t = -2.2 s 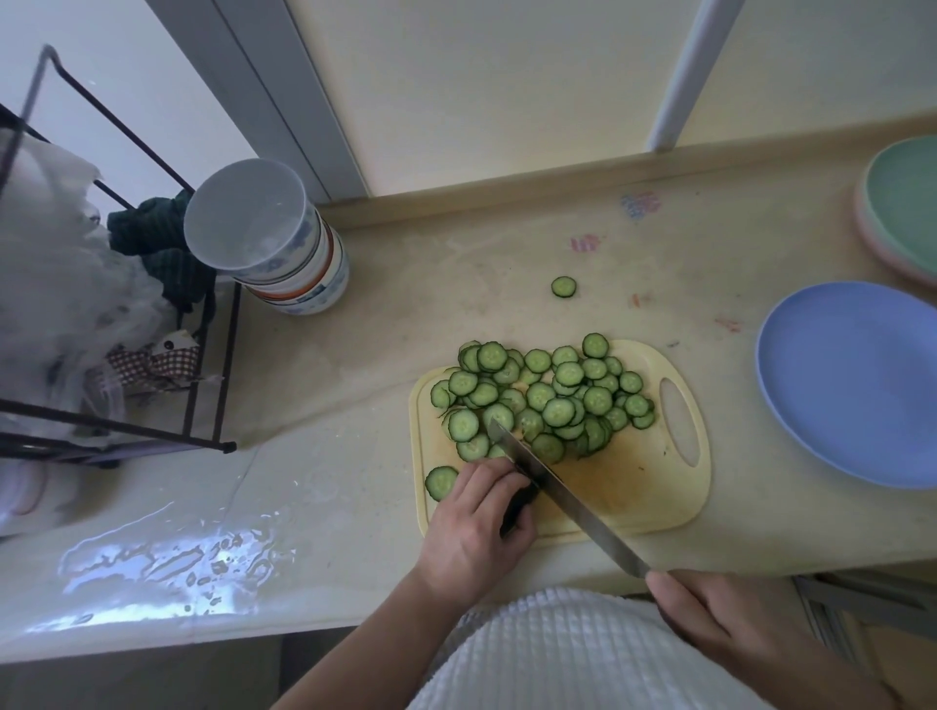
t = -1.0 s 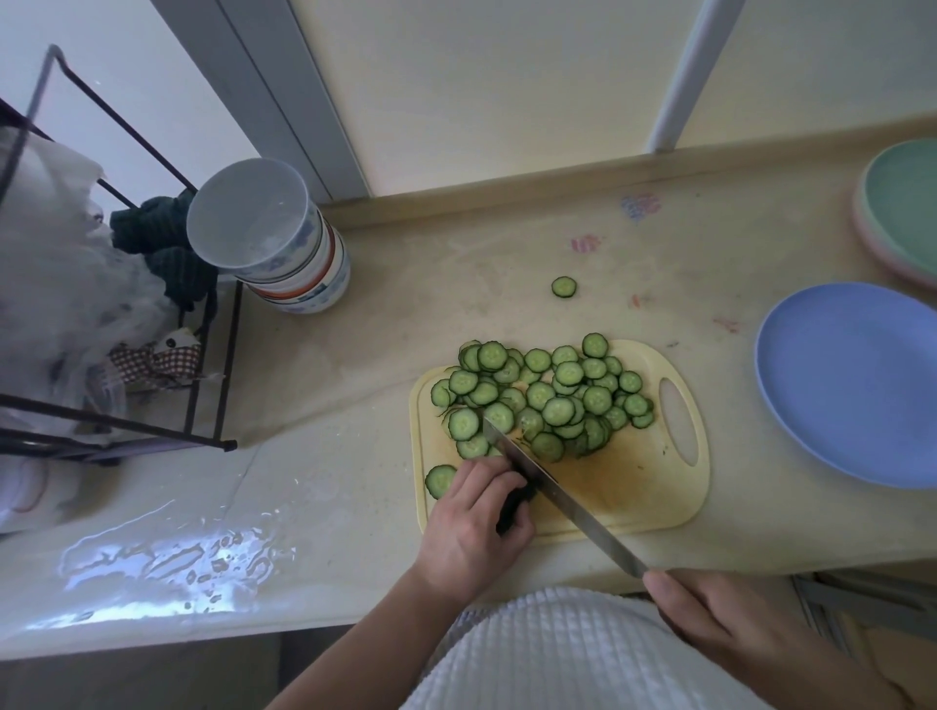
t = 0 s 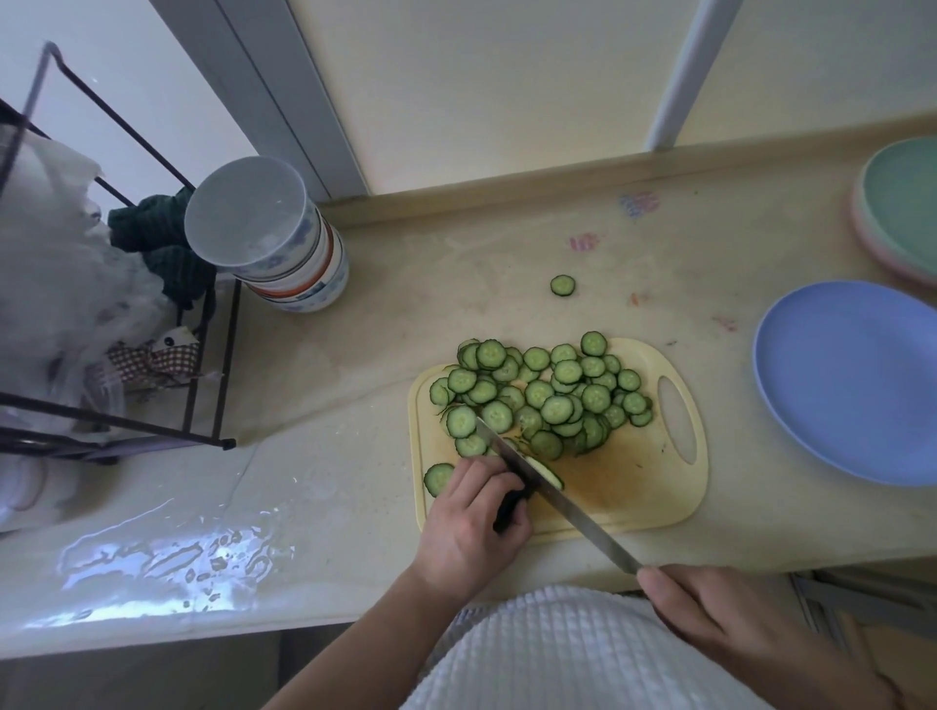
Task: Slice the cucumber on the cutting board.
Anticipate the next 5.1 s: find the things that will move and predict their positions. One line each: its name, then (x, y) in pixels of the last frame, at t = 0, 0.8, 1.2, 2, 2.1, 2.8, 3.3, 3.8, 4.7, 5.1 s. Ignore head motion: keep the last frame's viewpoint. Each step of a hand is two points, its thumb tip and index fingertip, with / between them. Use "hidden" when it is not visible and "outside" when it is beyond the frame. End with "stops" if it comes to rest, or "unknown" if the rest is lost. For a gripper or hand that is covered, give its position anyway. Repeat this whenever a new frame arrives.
cleaver with brown handle: (575, 515) (562, 496) (561, 506) (582, 438) (569, 440) (588, 435) (660, 399) (664, 400) (624, 499) (596, 452)
dark green cucumber: (502, 515) (499, 516) (498, 517) (503, 510) (490, 520) (490, 520) (490, 520) (490, 520) (448, 537) (502, 513)
left hand: (516, 493)/(516, 480) (517, 490)/(515, 478) (517, 490)/(515, 478) (487, 470)/(475, 451) (504, 467)/(495, 438) (497, 418)/(489, 410) (498, 464)/(506, 440) (456, 412)/(463, 405) (462, 555)/(483, 500) (514, 522)/(517, 475)
right hand: (682, 593)/(664, 604) (632, 549)/(672, 594) (627, 555)/(660, 603) (649, 503)/(701, 540) (636, 504)/(688, 522) (641, 484)/(698, 499) (715, 464)/(793, 499) (721, 476)/(800, 520) (694, 502)/(760, 496) (659, 462)/(722, 479)

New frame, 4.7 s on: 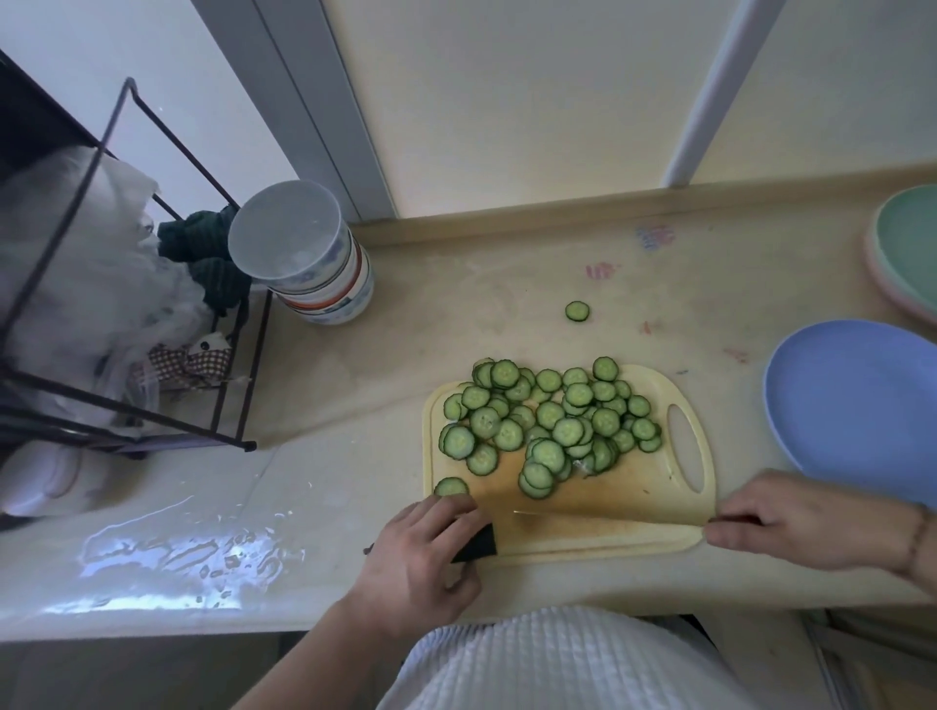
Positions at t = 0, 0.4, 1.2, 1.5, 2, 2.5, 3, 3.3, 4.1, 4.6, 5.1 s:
cleaver with brown handle: (630, 523) (604, 474) (625, 511) (606, 511) (624, 518) (609, 524) (605, 506) (608, 513) (589, 508) (604, 515) (589, 513)
dark green cucumber: (457, 545) (509, 525) (579, 527) (581, 528) (577, 530) (570, 528) stops
left hand: (467, 568)/(491, 514) (520, 539)/(525, 492) (573, 533)/(561, 502) (567, 528)/(556, 496) (559, 522)/(549, 498) (551, 517)/(547, 494) stops
right hand: (698, 529)/(766, 528) (665, 487)/(728, 508) (683, 552)/(720, 589) (674, 541)/(728, 579) (714, 564)/(771, 612) (692, 573)/(757, 626) (657, 539)/(718, 588) (690, 551)/(746, 600) (649, 546)/(711, 591) (688, 557)/(747, 607) (646, 541)/(704, 585)

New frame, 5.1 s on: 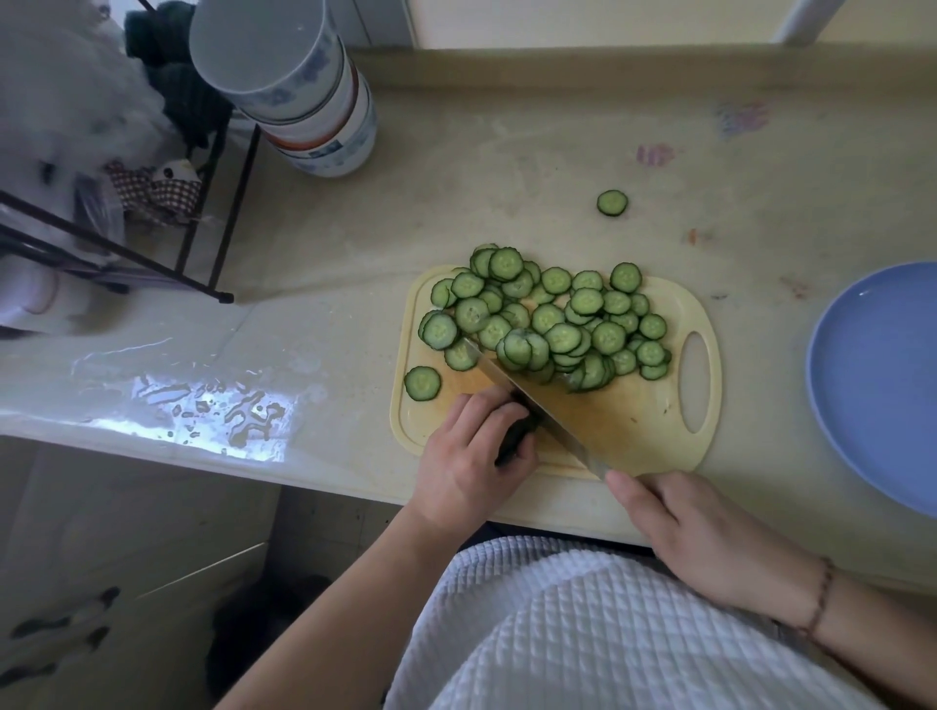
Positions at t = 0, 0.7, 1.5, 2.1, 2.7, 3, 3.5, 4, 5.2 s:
left hand: (521, 423)/(516, 407) (523, 424)/(512, 406) (523, 422)/(512, 412) (518, 421)/(510, 410) (521, 422)/(510, 414) (517, 420)/(507, 419) (520, 423)/(510, 417) (512, 420)/(505, 418) (506, 419)/(499, 426)
right hand: (609, 469)/(661, 526) (647, 492)/(709, 555) (636, 494)/(699, 549) (632, 488)/(698, 543) (621, 472)/(682, 525) (640, 497)/(703, 548) (607, 473)/(668, 523) (633, 489)/(706, 542) (621, 492)/(692, 545)

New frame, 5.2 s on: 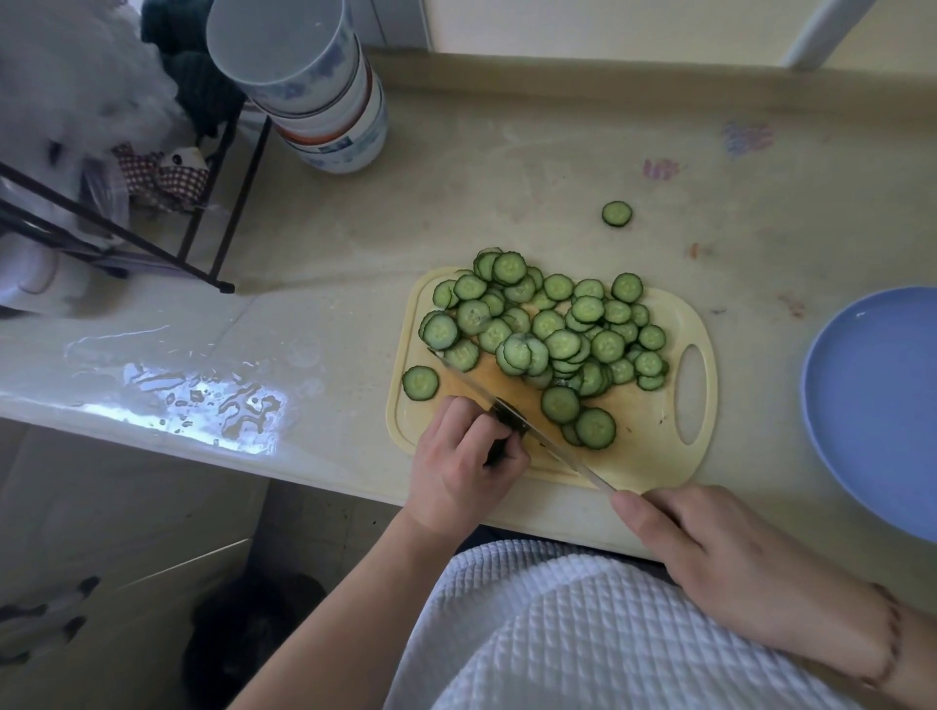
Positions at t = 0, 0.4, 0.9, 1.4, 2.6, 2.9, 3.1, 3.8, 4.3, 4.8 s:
cleaver with brown handle: (542, 436) (537, 439) (521, 426) (589, 401) (609, 372) (603, 370) (626, 389) (759, 375) (747, 368) (740, 359)
dark green cucumber: (496, 445) (493, 446) (497, 450) (504, 443) (487, 480) stops
left hand: (503, 422)/(496, 429) (491, 426)/(494, 434) (495, 426)/(497, 431) (553, 480)/(545, 444) (582, 376)/(600, 346) (516, 341)/(525, 331) (496, 349)/(508, 341) (576, 435)/(612, 440) (589, 427)/(595, 423) (575, 403)/(592, 406)
right hand: (616, 498)/(684, 556) (618, 505)/(684, 558) (582, 475)/(637, 525) (657, 447)/(709, 500) (666, 449)/(667, 400) (648, 444)/(660, 380) (688, 447)/(746, 450) (820, 459)/(917, 500) (802, 450)/(886, 501) (786, 459)/(880, 498)

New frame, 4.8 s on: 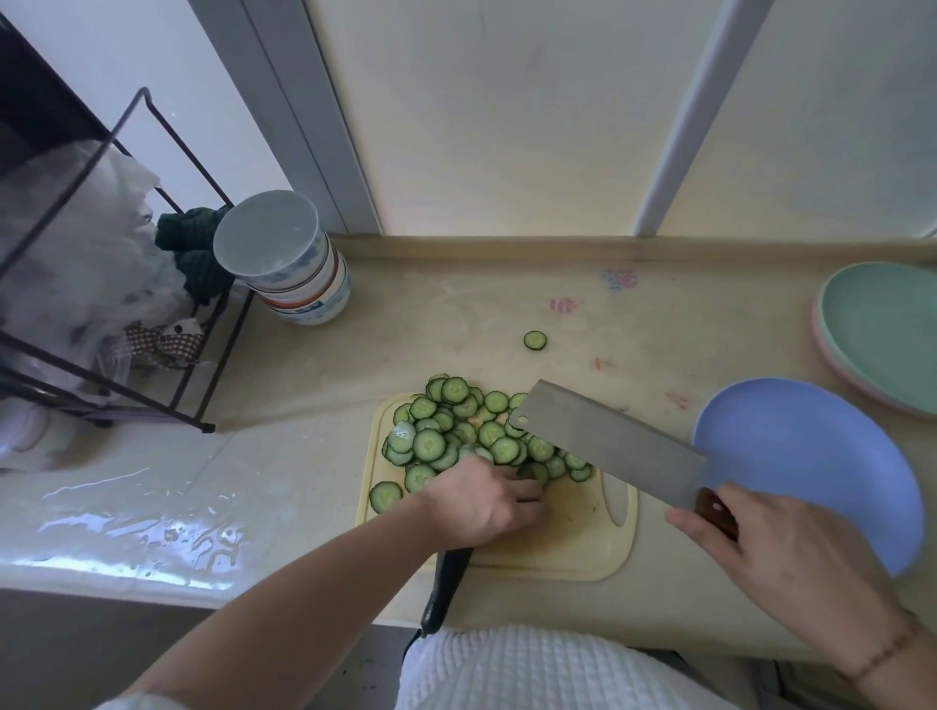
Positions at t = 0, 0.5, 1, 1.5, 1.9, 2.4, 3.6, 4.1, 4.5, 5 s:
cleaver with brown handle: (630, 448) (620, 441) (618, 436) (623, 443) (550, 538) (530, 539) (527, 531) (526, 537) (527, 537) (516, 530)
dark green cucumber: (447, 577) (447, 577) (447, 577) (447, 577) (466, 548) (475, 542) (472, 537) stops
left hand: (521, 500)/(535, 500) (534, 499)/(535, 485) (464, 402)/(462, 387) (409, 417)/(397, 413) (469, 560)/(469, 525) (484, 527)/(485, 515) stops
right hand: (675, 525)/(746, 548) (672, 508)/(737, 538) (667, 494)/(738, 535) (673, 505)/(722, 541) (610, 566)/(669, 604) (585, 577)/(639, 627) (568, 571)/(627, 613) (582, 576)/(643, 615) (584, 574)/(648, 616) (568, 564)/(622, 610)

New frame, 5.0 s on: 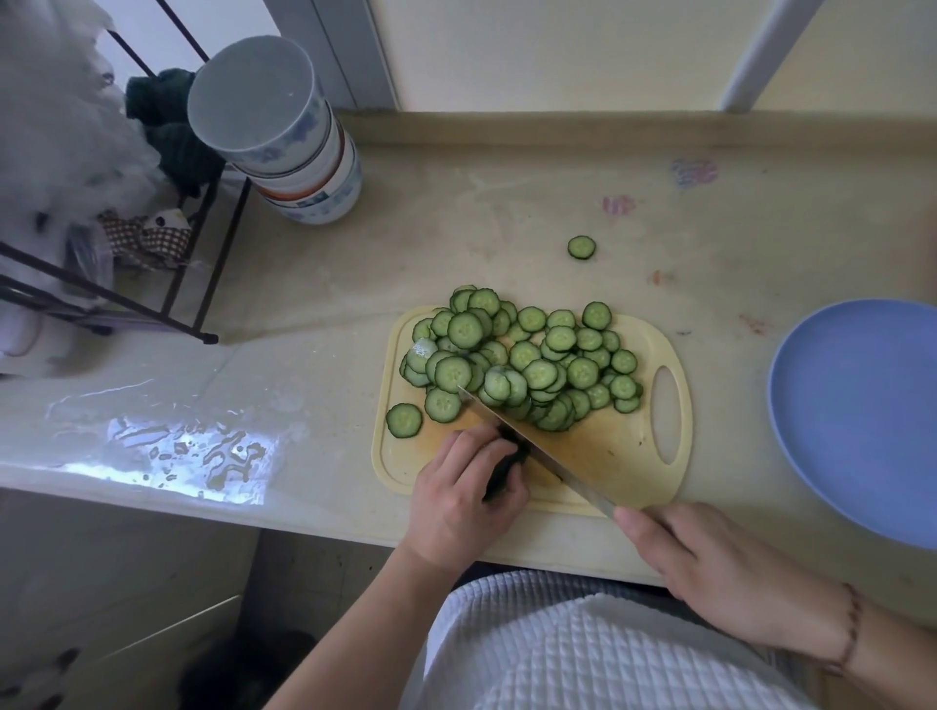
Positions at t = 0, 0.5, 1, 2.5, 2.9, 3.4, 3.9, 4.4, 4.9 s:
cleaver with brown handle: (553, 466) (558, 471) (556, 470) (553, 476) (553, 480) (542, 469) (543, 474) (530, 462) (549, 413)
dark green cucumber: (498, 473) (497, 473) (496, 474) (491, 478) (491, 477) (489, 477) (487, 476) (487, 477) (479, 483)
left hand: (510, 458)/(510, 442) (509, 456)/(508, 444) (509, 456)/(507, 445) (506, 456)/(504, 447) (505, 452)/(503, 448) (502, 458)/(501, 451) (501, 453)/(496, 448) (498, 453)/(494, 448) (494, 464)/(482, 445)
right hand: (617, 509)/(676, 560) (625, 521)/(692, 566) (629, 525)/(695, 568) (620, 520)/(678, 574) (626, 535)/(696, 581) (603, 517)/(660, 565) (614, 522)/(685, 570) (588, 506)/(642, 548) (600, 440)/(677, 473)

